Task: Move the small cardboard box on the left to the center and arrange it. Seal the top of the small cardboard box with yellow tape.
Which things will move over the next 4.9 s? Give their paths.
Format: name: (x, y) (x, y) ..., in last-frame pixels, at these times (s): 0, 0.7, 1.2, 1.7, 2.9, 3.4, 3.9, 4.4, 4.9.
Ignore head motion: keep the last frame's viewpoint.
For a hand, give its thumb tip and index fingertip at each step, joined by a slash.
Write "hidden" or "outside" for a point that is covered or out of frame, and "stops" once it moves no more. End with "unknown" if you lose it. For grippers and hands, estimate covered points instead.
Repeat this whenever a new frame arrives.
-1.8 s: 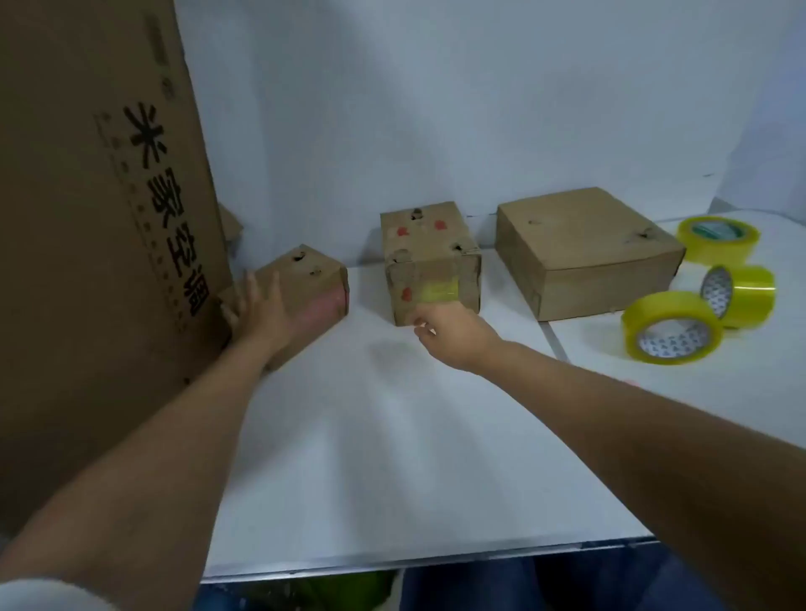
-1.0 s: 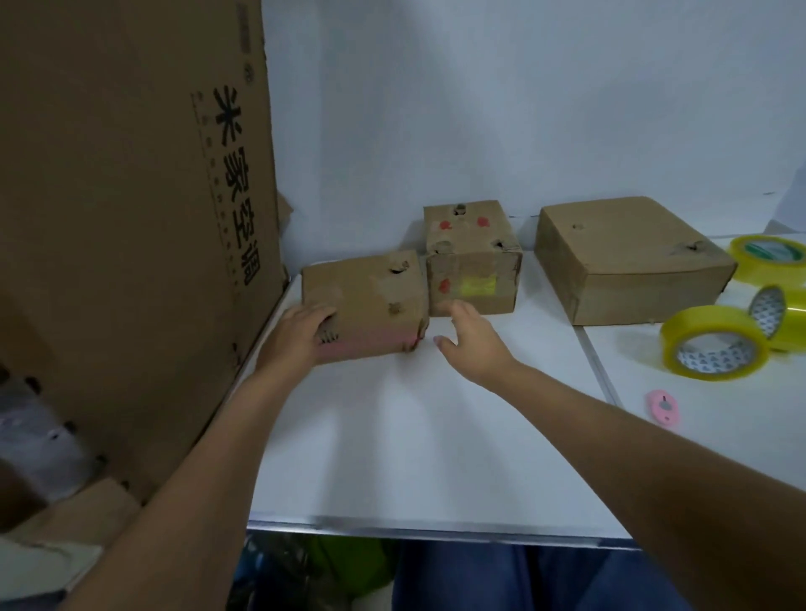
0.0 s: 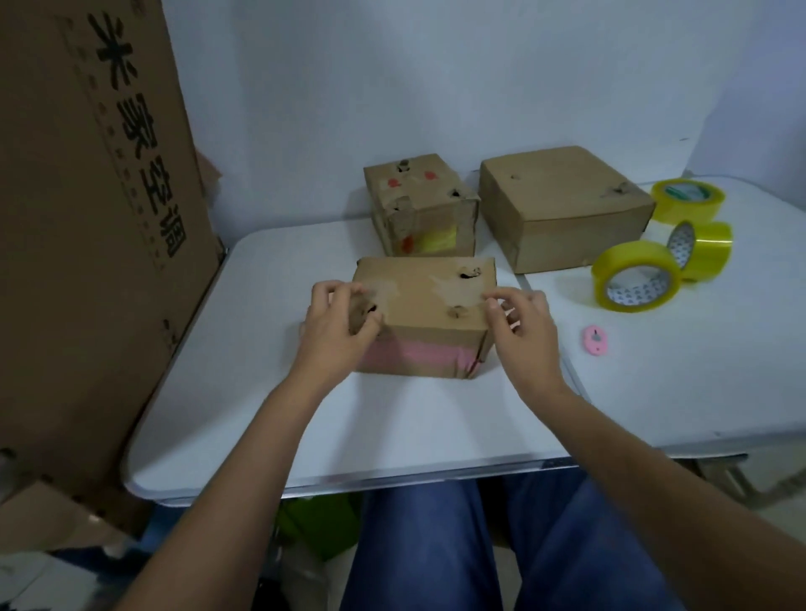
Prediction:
small cardboard box with pink stripe: (422, 315) (423, 301) (421, 300) (421, 301) (423, 299) (421, 300) (441, 288) (442, 295) (442, 295)
yellow tape roll: (636, 277) (636, 277) (636, 277) (636, 277) (636, 277) (636, 277) (633, 281) (619, 269) (554, 191)
left hand: (375, 314)/(366, 293) (463, 320)/(453, 284) (461, 318)/(450, 289) (459, 321)/(451, 290) (450, 315)/(463, 287) (459, 308)/(468, 273) (486, 290)/(487, 252) (571, 320)/(581, 323) (464, 210)/(510, 228)
right hand: (491, 302)/(482, 298) (463, 301)/(466, 298) (464, 294)/(469, 298) (478, 296)/(479, 283) (486, 298)/(494, 282) (503, 284)/(499, 276) (602, 266)/(628, 235) (573, 231)/(610, 231) (534, 122)/(555, 139)

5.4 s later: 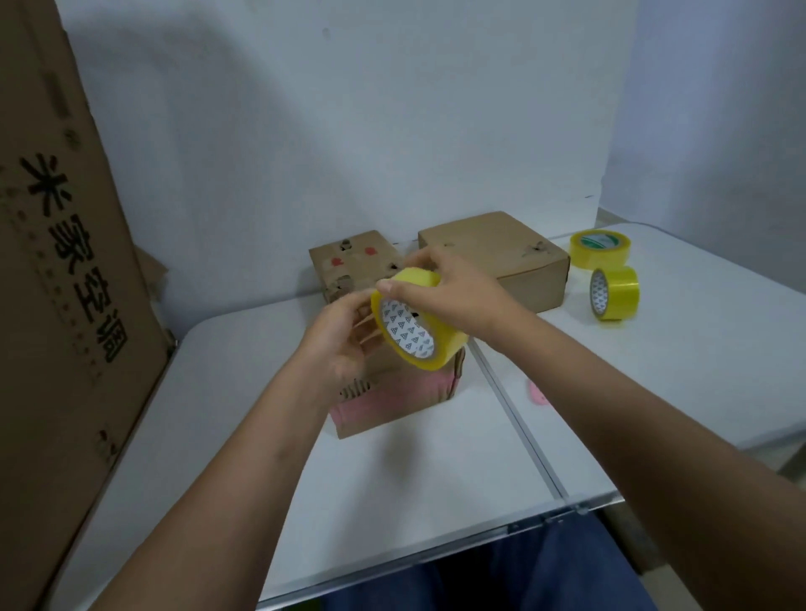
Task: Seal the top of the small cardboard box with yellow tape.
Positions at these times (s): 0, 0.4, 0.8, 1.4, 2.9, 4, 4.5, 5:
yellow tape roll: (417, 320) (436, 380) (444, 416) (457, 432) (458, 414) (453, 422) stops
left hand: (384, 291)/(391, 293) (398, 316)/(391, 331) (411, 307)/(413, 314) (413, 315)/(417, 312) (422, 309)/(417, 318) (425, 322)/(419, 320) (405, 314)/(421, 306) (427, 348)/(427, 325)
right hand: (379, 275)/(405, 262) (410, 330)/(424, 336) (416, 366)/(426, 366) (431, 375)/(443, 380) (447, 358)/(454, 349) (438, 362)/(424, 342) (440, 363)/(425, 340) (441, 367)/(454, 352)

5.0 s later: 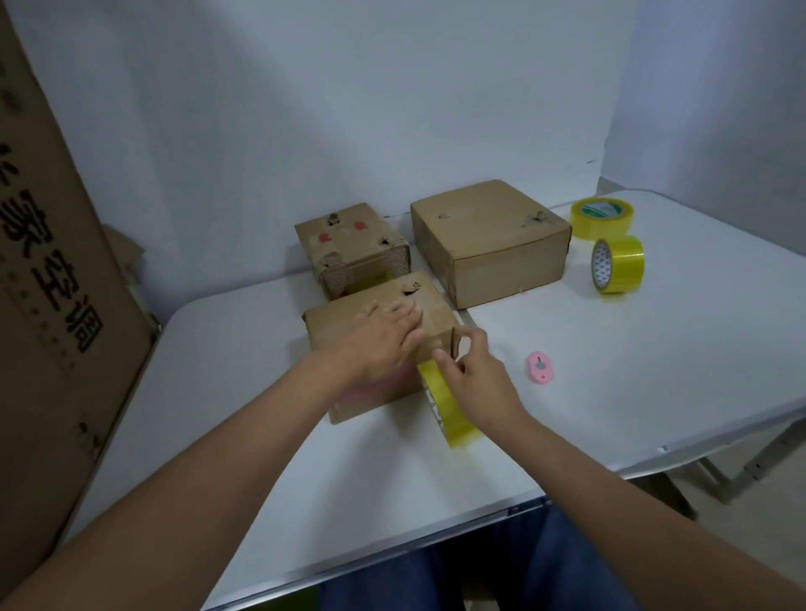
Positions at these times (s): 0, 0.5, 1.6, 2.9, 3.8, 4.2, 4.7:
small cardboard box with pink stripe: (380, 343) (380, 343) (384, 340) (385, 329) stops
yellow tape roll: (448, 403) (451, 403) (453, 407) (453, 407) (450, 408) (430, 428) (427, 427)
small pink cutter: (539, 367) (539, 367) hidden (455, 295) (440, 291) (435, 290) (438, 279)
left hand: (421, 327)/(421, 303) (430, 323)/(432, 303) (435, 340)/(431, 300) (414, 323)/(418, 306) (448, 358)/(454, 367) (436, 373)/(441, 378) (424, 359)/(424, 374)
right hand: (437, 347)/(450, 331) (444, 363)/(443, 360) (517, 355)/(523, 339) (447, 296)/(454, 274) (421, 338)/(426, 311) (413, 337)/(423, 312) (428, 298)/(421, 296)

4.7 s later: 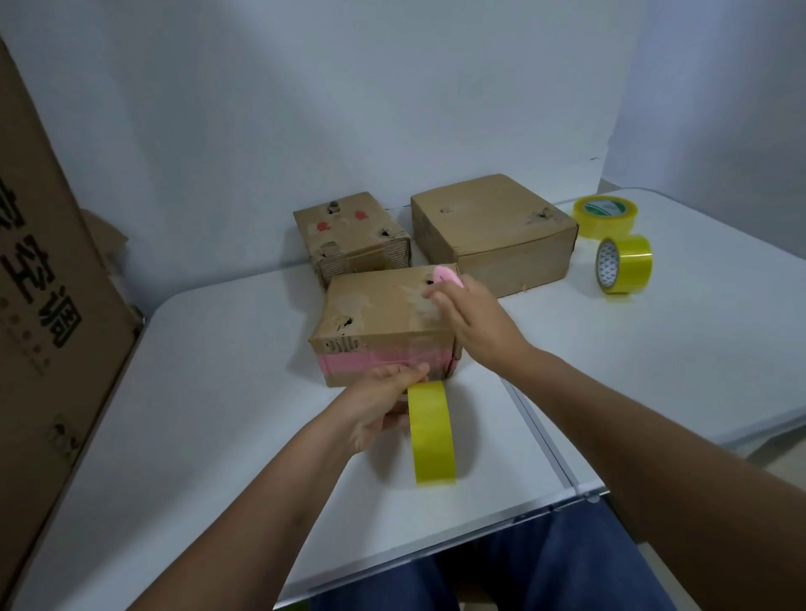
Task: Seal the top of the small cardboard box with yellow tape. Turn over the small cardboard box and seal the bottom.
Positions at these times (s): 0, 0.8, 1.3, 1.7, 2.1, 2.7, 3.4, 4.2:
yellow tape roll: (431, 432) (430, 435) (429, 435) (425, 433) (430, 440) (327, 415) (279, 388) (279, 388)
small pink cutter: (447, 278) (440, 343) (446, 347) (455, 337) (515, 353) hidden hidden hidden
left hand: (430, 361)/(429, 377) (433, 370)/(436, 378) (438, 372)/(430, 382) (431, 373)/(430, 377) (436, 377)/(432, 381) (293, 422)/(308, 419) (235, 427)/(230, 418) (417, 332)/(426, 340)
right hand: (435, 297)/(428, 295) (433, 340)/(433, 352) (438, 338)/(448, 355) (448, 340)/(464, 353) (514, 348)/(518, 352) (435, 319)/(430, 300) stops

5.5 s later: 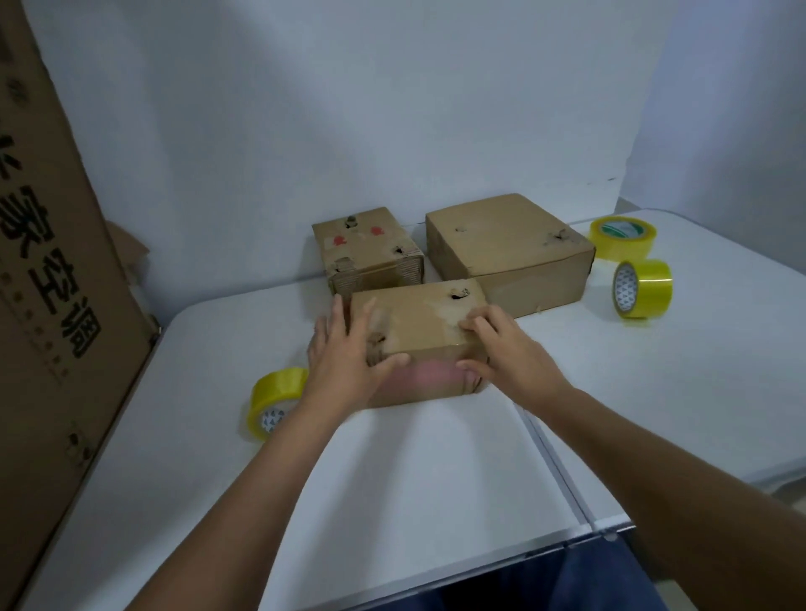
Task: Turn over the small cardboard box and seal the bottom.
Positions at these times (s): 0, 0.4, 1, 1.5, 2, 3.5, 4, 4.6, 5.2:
small cardboard box with pink stripe: (414, 341) (471, 362) stops
yellow tape roll: (280, 403) (280, 403) (280, 403) (280, 403) (280, 403) (281, 406) (387, 427) (451, 464) (487, 475)
left hand: (402, 354)/(371, 300) (426, 387)/(408, 340) (417, 384)/(410, 348) (419, 388)/(407, 346) (427, 386)/(425, 342) (253, 405)/(263, 410) (361, 381)/(373, 372) (446, 432)/(456, 390) (406, 371)/(412, 337)
right hand: (457, 362)/(464, 327) (459, 340)/(455, 332) (418, 356)/(425, 366) (424, 360)/(432, 368) (455, 352)/(459, 341) (464, 351)/(460, 341) (437, 323)/(427, 338) (426, 382)/(406, 405) (458, 401)/(461, 410)

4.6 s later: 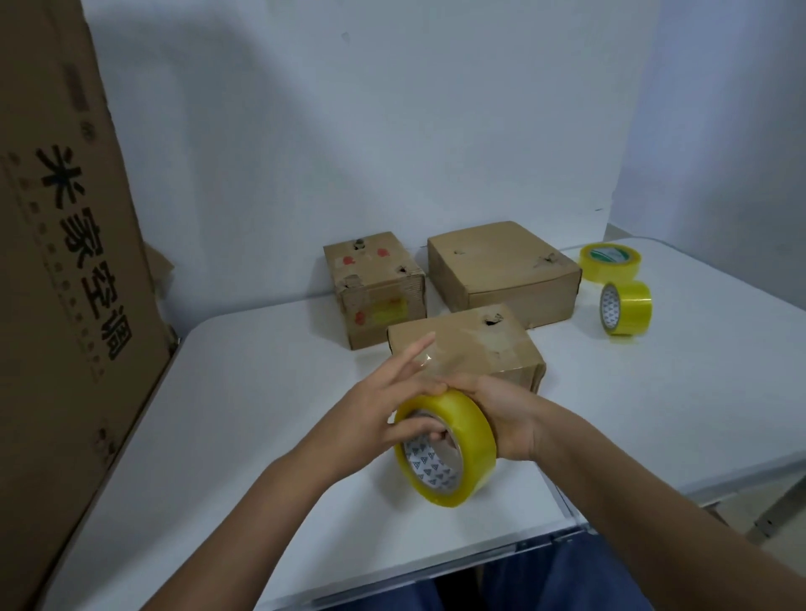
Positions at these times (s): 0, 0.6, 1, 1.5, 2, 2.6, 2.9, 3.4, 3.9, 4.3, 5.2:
small cardboard box with pink stripe: (466, 355) (466, 355) (437, 365) stops
yellow tape roll: (445, 447) (477, 463) (488, 423) (471, 435) (463, 437) (457, 435) (465, 431) (461, 427) (459, 431) (462, 430) (462, 440)
left hand: (441, 422)/(450, 388) (407, 372)/(413, 345) (425, 389)/(415, 346) (401, 347)/(411, 354) (427, 362)/(417, 375) (393, 326)/(387, 341) (400, 331)/(395, 344) (396, 335)/(391, 344) (394, 341)/(376, 322) (404, 353)/(412, 338) (407, 374)/(416, 354)
right hand: (424, 381)/(406, 403) (453, 401)/(455, 409) (475, 372)/(471, 378) (454, 382)/(454, 389) (444, 368)/(447, 365) (442, 375)/(443, 390) (452, 386)/(447, 399) (446, 378)/(443, 396) (444, 379)/(442, 395) (447, 379)/(444, 394) (451, 383)/(445, 400)

